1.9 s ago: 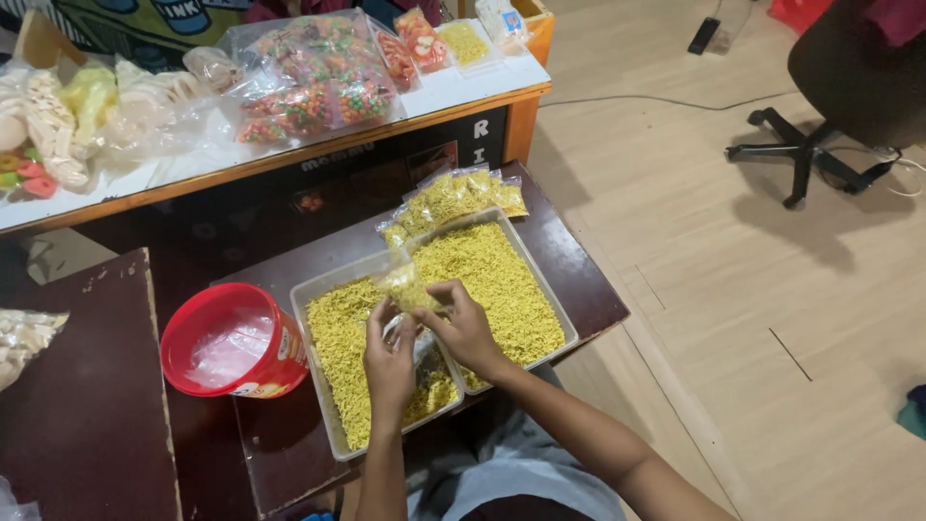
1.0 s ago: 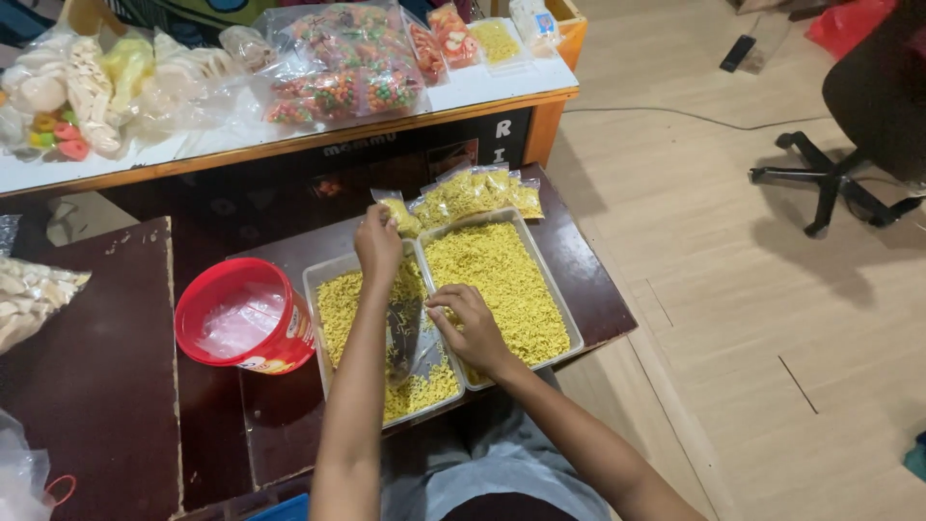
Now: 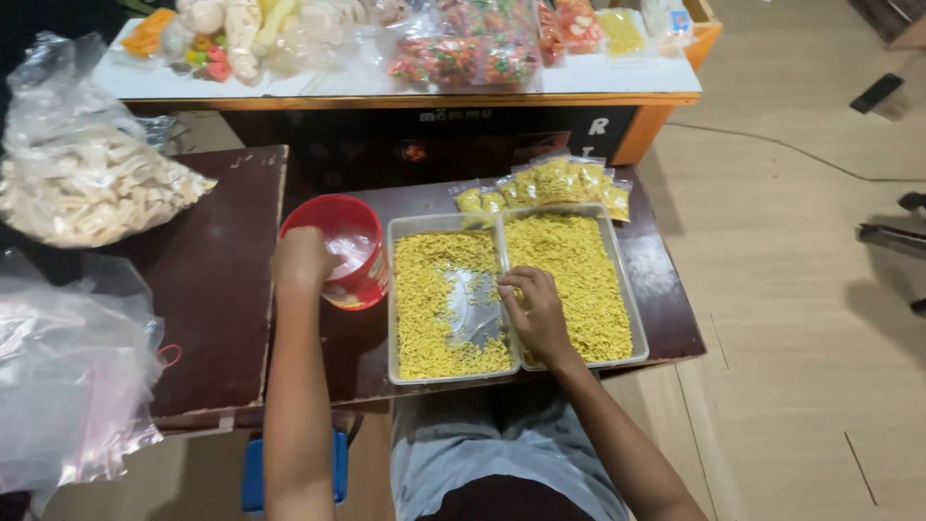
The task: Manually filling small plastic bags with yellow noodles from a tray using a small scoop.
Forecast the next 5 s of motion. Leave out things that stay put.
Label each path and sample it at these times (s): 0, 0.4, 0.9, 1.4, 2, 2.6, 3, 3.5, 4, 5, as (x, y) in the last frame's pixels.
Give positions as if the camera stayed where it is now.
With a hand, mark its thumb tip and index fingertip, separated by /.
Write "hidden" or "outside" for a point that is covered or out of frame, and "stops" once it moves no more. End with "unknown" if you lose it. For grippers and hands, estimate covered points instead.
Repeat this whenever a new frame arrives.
small clear zip bag: hidden hidden hidden (352, 258) (440, 283) (479, 300) (482, 312) (480, 315) (419, 306) (404, 310)
small clear plastic scoop: (475, 327) (475, 327) (475, 327) (475, 327) (475, 327) hidden hidden hidden (472, 317) (456, 262)
left hand: (340, 264)/(320, 250) (339, 253)/(330, 237) (347, 244)/(347, 233) (359, 261)/(342, 232) (428, 287)/(437, 289) (482, 304)/(472, 274) (473, 305)/(464, 287) (492, 327)/(488, 292) (438, 317)/(413, 293) (424, 315)/(402, 298)
right hand: (500, 288)/(498, 282) (503, 290)/(500, 285) (503, 289)/(501, 285) (501, 290)/(500, 286) (502, 289)/(496, 285) (494, 302)/(491, 294) (502, 297)/(506, 302) (488, 310)/(503, 313) (473, 338)/(471, 328) (458, 263)/(459, 262)

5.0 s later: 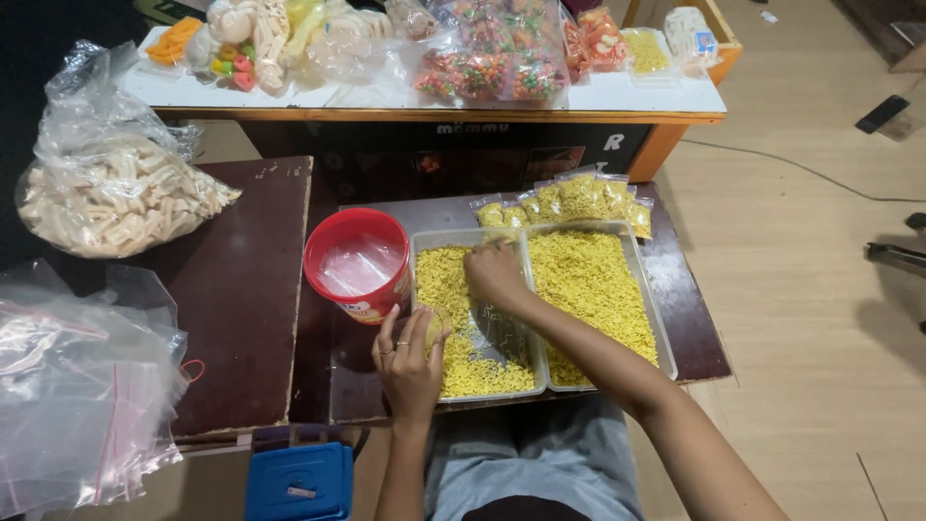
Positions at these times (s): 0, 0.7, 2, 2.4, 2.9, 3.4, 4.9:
small clear zip bag: (431, 326) (444, 302) (430, 311) (435, 330) (436, 330) (453, 307) (428, 340)
small clear plastic scoop: (475, 275) (483, 277) (497, 269) (484, 282) (470, 308) (489, 294) (488, 289)
left hand: (452, 332)/(430, 313) (459, 315)/(439, 292) (447, 321)/(420, 297) (452, 340)/(432, 316) (451, 341)/(433, 314) (464, 324)/(454, 298) (439, 350)/(428, 322)
right hand: (477, 277)/(478, 275) (485, 272)/(483, 270) (506, 262)/(507, 266) (490, 284)/(488, 281) (465, 303)/(466, 304) (489, 282)/(489, 282) (498, 289)/(497, 300)

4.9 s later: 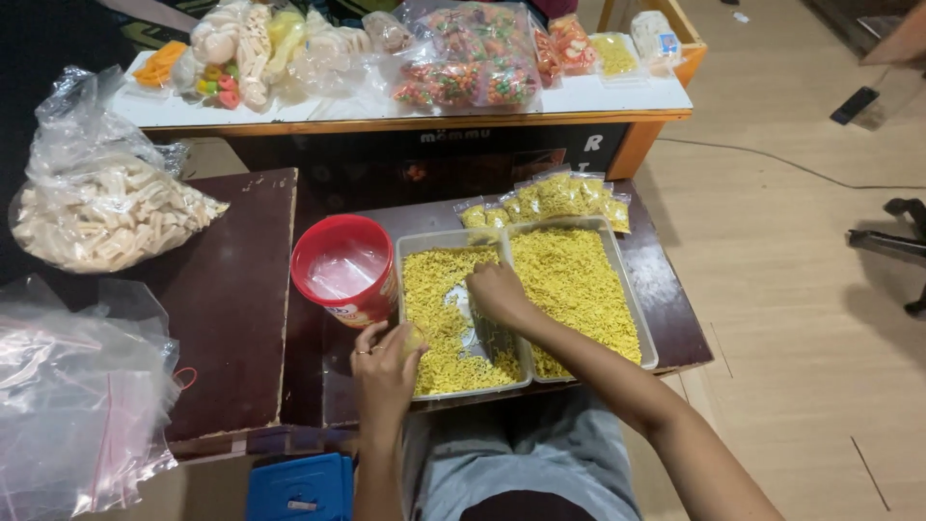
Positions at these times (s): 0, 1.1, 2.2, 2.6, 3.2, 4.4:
small clear zip bag: (412, 342) (439, 316) (403, 327) (406, 344) (422, 336) (472, 320)
small clear plastic scoop: (470, 289) (466, 301) (479, 278) (459, 309) (465, 329) (488, 297)
left hand: (424, 351)/(412, 324) (452, 331)/(436, 309) (420, 334)/(395, 311) (419, 349)/(403, 325) (437, 343)/(423, 320) (488, 332)/(465, 312)
right hand: (481, 289)/(480, 300) (471, 295)/(472, 294) (491, 288)/(488, 291) (466, 313)/(469, 322) (468, 323)/(466, 327) (497, 290)/(494, 297)

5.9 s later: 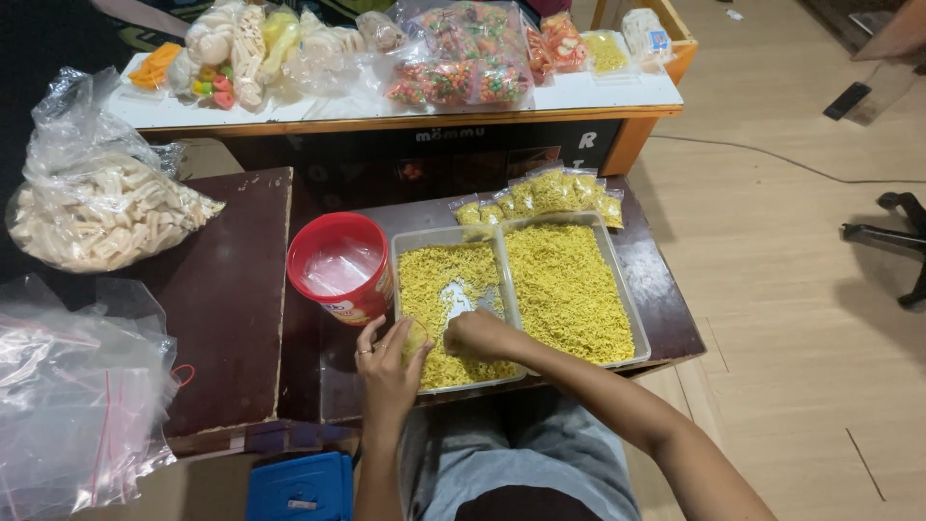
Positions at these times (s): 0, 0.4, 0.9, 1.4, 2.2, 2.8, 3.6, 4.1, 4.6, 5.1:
small clear zip bag: (414, 339) (430, 328) (462, 317) (465, 311) (411, 326) (406, 332) (459, 324) (475, 314) (417, 327) (404, 344)
small clear plastic scoop: (451, 349) (464, 323) (480, 294) (482, 286) (466, 353) (466, 350) (474, 305) (484, 299) (482, 314) (464, 352)
left hand: (431, 346)/(414, 319) (447, 333)/(428, 313) (480, 322)/(462, 302) (483, 320)/(466, 303) (433, 327)/(396, 290) (430, 336)/(407, 301) (483, 333)/(458, 296) (500, 330)/(478, 293) (439, 329)/(414, 294) (426, 350)/(401, 312)
right hand: (447, 349)/(459, 357) (470, 318)/(475, 318) (487, 285)/(488, 287) (493, 272)/(490, 278) (469, 355)/(470, 353) (466, 342)/(467, 342) (484, 301)/(481, 299) (489, 296)/(485, 299) (494, 313)/(490, 316) (464, 358)/(466, 354)

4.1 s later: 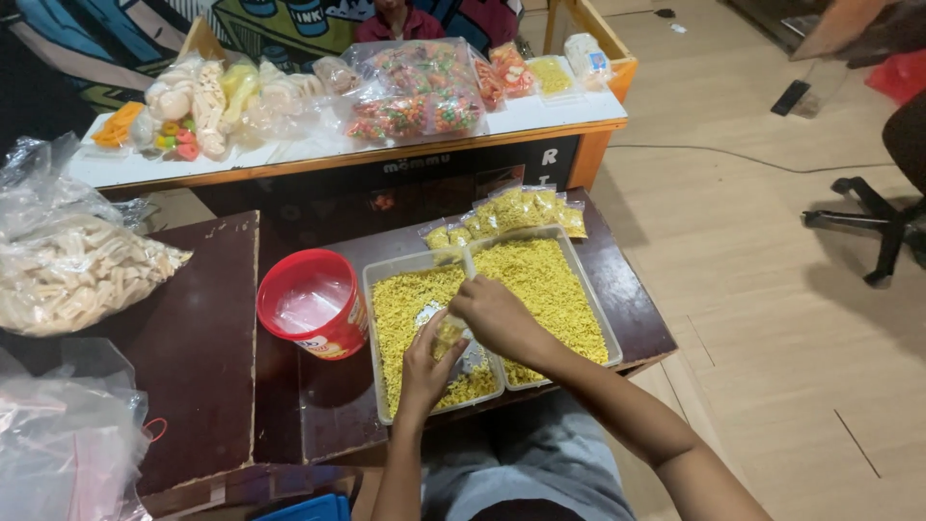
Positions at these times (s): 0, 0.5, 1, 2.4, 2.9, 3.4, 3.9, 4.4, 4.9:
small clear zip bag: (449, 334) (392, 352) (382, 371) (436, 340) (444, 338) (439, 346) (440, 344) (428, 353) (439, 349)
small clear plastic scoop: (456, 318) (457, 333) (445, 373) (447, 325) (450, 321) (447, 326) (450, 320) (458, 305) (445, 321)
left hand: (474, 347)/(450, 313) (414, 353)/(387, 320) (405, 374)/(376, 340) (456, 351)/(429, 316) (464, 350)/(425, 308) (458, 357)/(446, 329) (446, 351)/(444, 330) (437, 350)/(440, 337) (450, 353)/(447, 334)
right hand: (460, 314)/(457, 318) (470, 331)/(465, 334) (444, 379)/(447, 375) (455, 317)/(456, 317) (460, 315)/(455, 321) (451, 313)/(445, 322) (454, 315)/(450, 312) (473, 298)/(465, 297) (454, 310)/(447, 314)

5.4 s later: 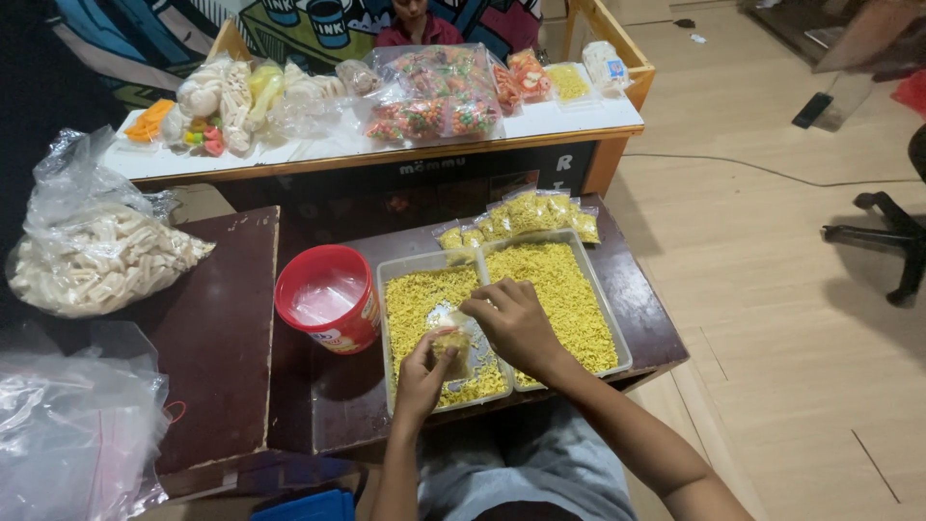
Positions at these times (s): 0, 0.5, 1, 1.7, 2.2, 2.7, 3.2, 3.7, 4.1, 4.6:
small clear plastic scoop: (460, 318) (459, 328) (460, 322) (465, 326) (468, 347) hidden hidden hidden hidden hidden
right hand: (471, 307)/(461, 309) (466, 321)/(457, 326) (470, 312)/(458, 314) (478, 317)/(462, 319) (494, 328)/(476, 327) (472, 331)/(471, 328) (473, 329)/(472, 327) (468, 335)/(472, 333) (475, 332)/(480, 333) (467, 337)/(468, 332)

